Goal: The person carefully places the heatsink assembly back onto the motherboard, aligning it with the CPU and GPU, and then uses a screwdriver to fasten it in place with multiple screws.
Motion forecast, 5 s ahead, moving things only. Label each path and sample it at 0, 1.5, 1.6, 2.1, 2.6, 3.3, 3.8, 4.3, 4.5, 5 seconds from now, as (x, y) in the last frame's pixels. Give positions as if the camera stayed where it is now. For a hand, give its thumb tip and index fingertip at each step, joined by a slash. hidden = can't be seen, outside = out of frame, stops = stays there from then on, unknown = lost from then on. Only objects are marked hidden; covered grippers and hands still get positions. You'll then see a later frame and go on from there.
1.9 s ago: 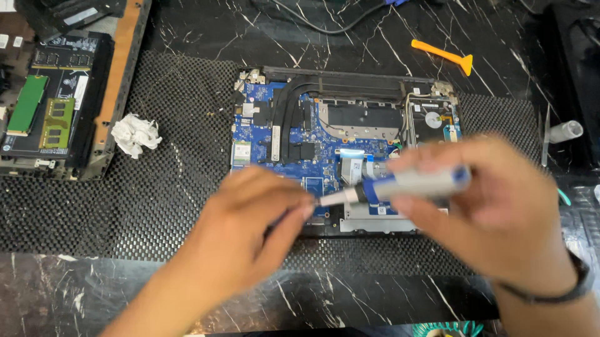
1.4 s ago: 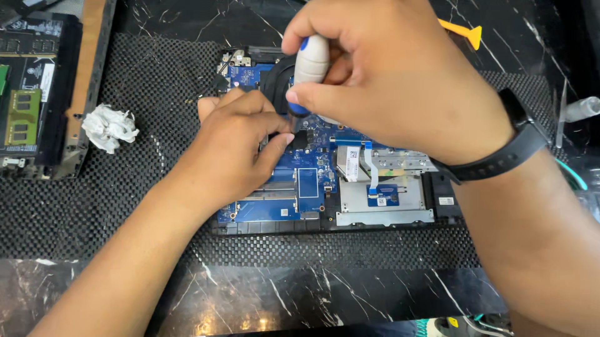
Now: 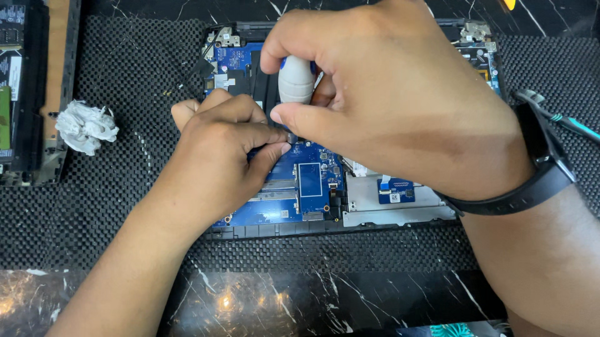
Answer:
gray and blue screwdriver: (294, 92) (297, 93) (295, 93) (288, 100) (292, 112) (287, 114) (297, 89) (293, 106) (287, 102) (286, 90)
left hand: (287, 155)/(290, 147) (282, 155)/(287, 143) (286, 157)/(283, 136) (299, 146)/(296, 125) (304, 149)/(290, 126) (305, 150)/(309, 79) (313, 152)/(292, 61) (305, 146)/(290, 53) (311, 150)/(287, 52) (292, 148)/(291, 65)
right hand: (285, 116)/(278, 82) (284, 120)/(277, 84) (280, 123)/(275, 86) (280, 130)/(292, 87) (291, 128)/(314, 105) (288, 121)/(320, 102) (273, 112)/(374, 91) (281, 129)/(296, 88) (266, 115)/(361, 97) (269, 130)/(299, 99)

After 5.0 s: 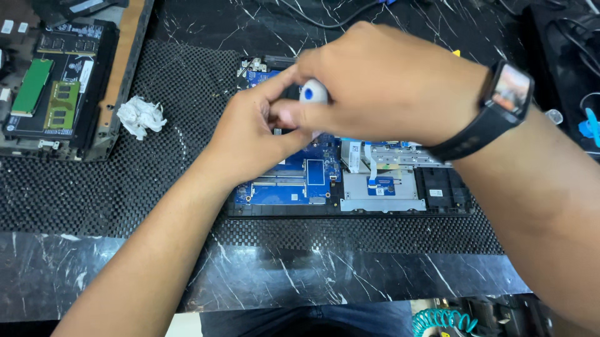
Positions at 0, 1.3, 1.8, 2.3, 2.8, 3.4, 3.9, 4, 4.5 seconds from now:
gray and blue screwdriver: (313, 96) outside outside outside (506, 167) (375, 137) (436, 73) (418, 73) (404, 74)
tiny screw: hidden hidden hidden hidden (440, 144) (328, 135) (321, 118) stops
right hand: (300, 121)/(319, 105) outside outside outside (459, 151)/(492, 169) (337, 141)/(356, 142) (466, 9)/(442, 45) (414, 28)/(417, 49) (396, 34)/(410, 58)

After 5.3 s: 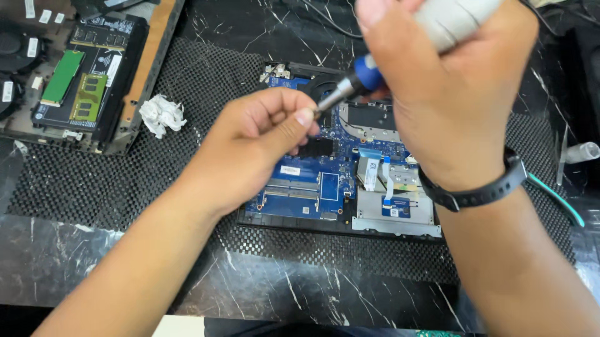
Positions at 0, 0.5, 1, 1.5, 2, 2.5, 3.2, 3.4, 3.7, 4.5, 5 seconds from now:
gray and blue screwdriver: (394, 61) (316, 70) (296, 78) (290, 85) (288, 90) (289, 86) (288, 88) (284, 92) (290, 100) (287, 98) (282, 93)
tiny screw: (316, 111) (287, 117) hidden hidden hidden hidden hidden hidden hidden hidden hidden
left hand: (312, 124)/(319, 130) (289, 129)/(288, 121) (279, 142)/(285, 132) (257, 151)/(283, 138) (259, 151)/(283, 139) (295, 127)/(279, 112) (294, 120)/(292, 93) (305, 128)/(278, 123) (305, 132)/(300, 88) (297, 122)/(278, 37) (299, 129)/(265, 28)
right hand: outside/(401, 53) (292, 23)/(318, 63) (262, 75)/(299, 81) (257, 85)/(292, 88) (254, 88)/(289, 94) (252, 96)/(296, 89) (276, 95)/(291, 54) (273, 96)/(343, 92) (272, 90)/(331, 88) (256, 90)/(336, 96) (286, 87)/(342, 88)

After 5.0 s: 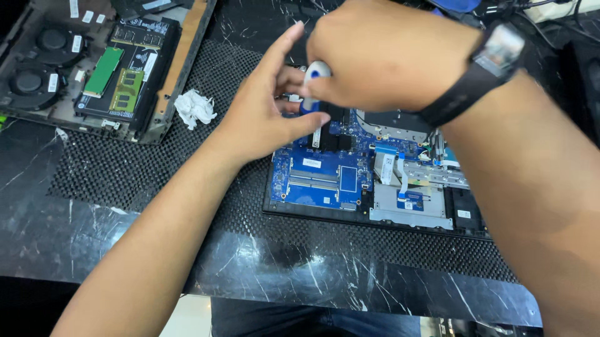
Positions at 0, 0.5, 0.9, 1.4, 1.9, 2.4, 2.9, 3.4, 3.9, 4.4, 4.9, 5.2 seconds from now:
gray and blue screwdriver: (313, 89) (317, 81) (313, 88) (319, 76) (319, 92) (360, 92) (368, 117) (362, 121) (361, 114) (358, 116) (360, 122) (361, 122)
left hand: (325, 124)/(301, 31) (313, 116)/(297, 36) (322, 112)/(303, 35) (320, 119)/(312, 49) (318, 132)/(313, 63) (305, 113)/(305, 66) (289, 108)/(297, 82) (292, 105)/(304, 87) (355, 158)/(356, 101) (365, 158)/(360, 77) (334, 139)/(350, 70) (302, 112)/(316, 63)
right hand: (318, 84)/(368, 86) (302, 110)/(339, 80) (319, 103)/(322, 90) (294, 88)/(357, 79) (328, 97)/(322, 98) (363, 108)/(355, 97) (374, 129)/(364, 117) (365, 136)/(361, 121) (358, 128)/(362, 111) (343, 123)/(390, 113) (352, 132)/(414, 124) (353, 135)/(404, 121)

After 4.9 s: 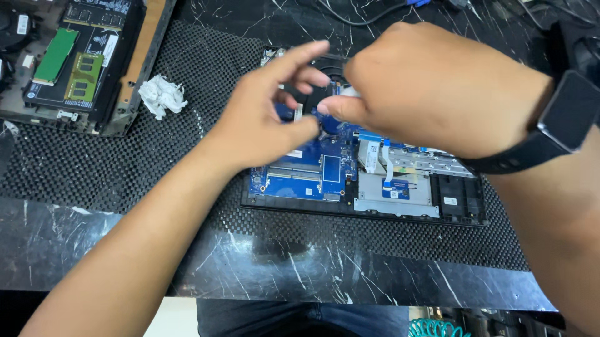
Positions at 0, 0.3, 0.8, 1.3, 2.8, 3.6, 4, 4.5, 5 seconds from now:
gray and blue screwdriver: (339, 108) (341, 107) (329, 124) hidden (313, 113) (341, 160) (344, 105) (343, 98) (344, 97)
left hand: (313, 127)/(326, 50) (277, 97)/(290, 42) (312, 132)/(322, 88) (329, 140)/(329, 128) (329, 139)/(315, 104) (346, 182)/(349, 157) (329, 153)/(318, 68) (341, 130)/(341, 98) (341, 130)/(341, 101)
right hand: (331, 119)/(397, 108) (332, 121)/(386, 106) (298, 98)/(346, 98) (290, 90)/(352, 105) (339, 141)/(327, 117) (357, 182)/(359, 166) (353, 136)/(347, 104) (345, 115)/(332, 65) (340, 115)/(329, 64)

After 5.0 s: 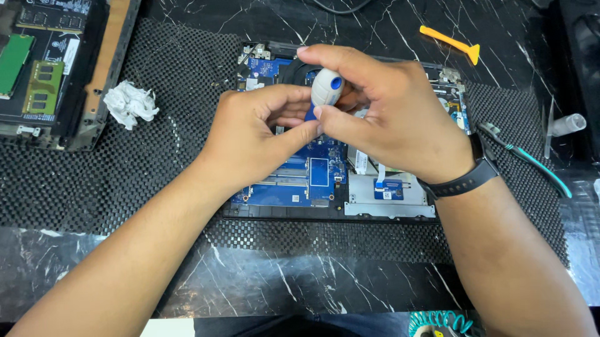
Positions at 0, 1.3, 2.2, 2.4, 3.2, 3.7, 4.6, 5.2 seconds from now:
gray and blue screwdriver: (323, 96) (321, 103) (279, 59) (273, 60) (266, 73) (266, 71) (258, 60) (237, 160)
left hand: (322, 132)/(321, 100) (323, 141)/(326, 107) (279, 101)/(278, 66) (274, 98)/(276, 69) (271, 102)/(270, 83) (271, 111)/(270, 84) (275, 105)/(276, 88) (268, 174)/(270, 197)
right hand: (320, 117)/(303, 62) (339, 117)/(347, 95) (278, 75)/(271, 54) (276, 72)/(264, 53) (271, 91)/(270, 73) (255, 102)/(302, 76) (237, 69)/(299, 64) outside

